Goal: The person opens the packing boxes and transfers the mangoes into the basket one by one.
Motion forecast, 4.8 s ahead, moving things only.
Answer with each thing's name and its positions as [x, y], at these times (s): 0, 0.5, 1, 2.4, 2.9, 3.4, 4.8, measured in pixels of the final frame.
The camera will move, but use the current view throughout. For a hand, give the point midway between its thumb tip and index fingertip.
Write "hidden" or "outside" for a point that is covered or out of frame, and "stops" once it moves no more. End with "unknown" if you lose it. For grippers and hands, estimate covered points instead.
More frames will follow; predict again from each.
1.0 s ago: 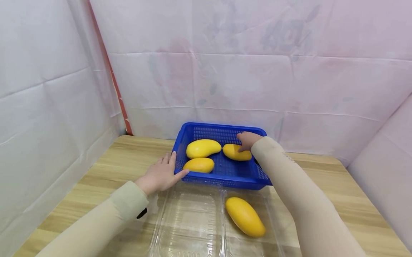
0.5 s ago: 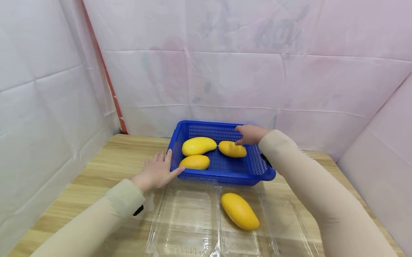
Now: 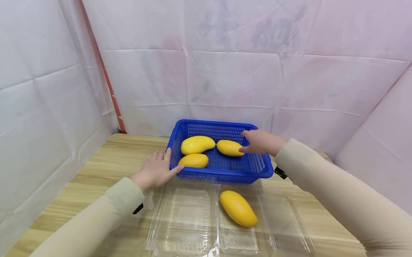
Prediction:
right hand: [247, 143] [248, 159] [243, 174] [240, 208] stops

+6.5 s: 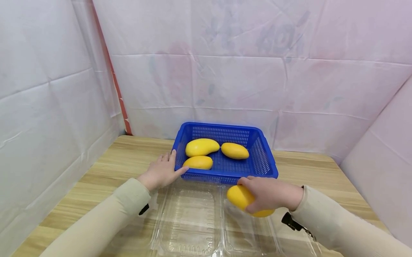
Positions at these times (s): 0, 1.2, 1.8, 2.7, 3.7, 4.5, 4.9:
orange-yellow mango: [250, 201] [252, 197] [255, 192] [254, 173] [246, 158] [239, 159] [238, 161]
right hand: [249, 202] [250, 198] [254, 193] [253, 171] [246, 158] [239, 159] [239, 161]

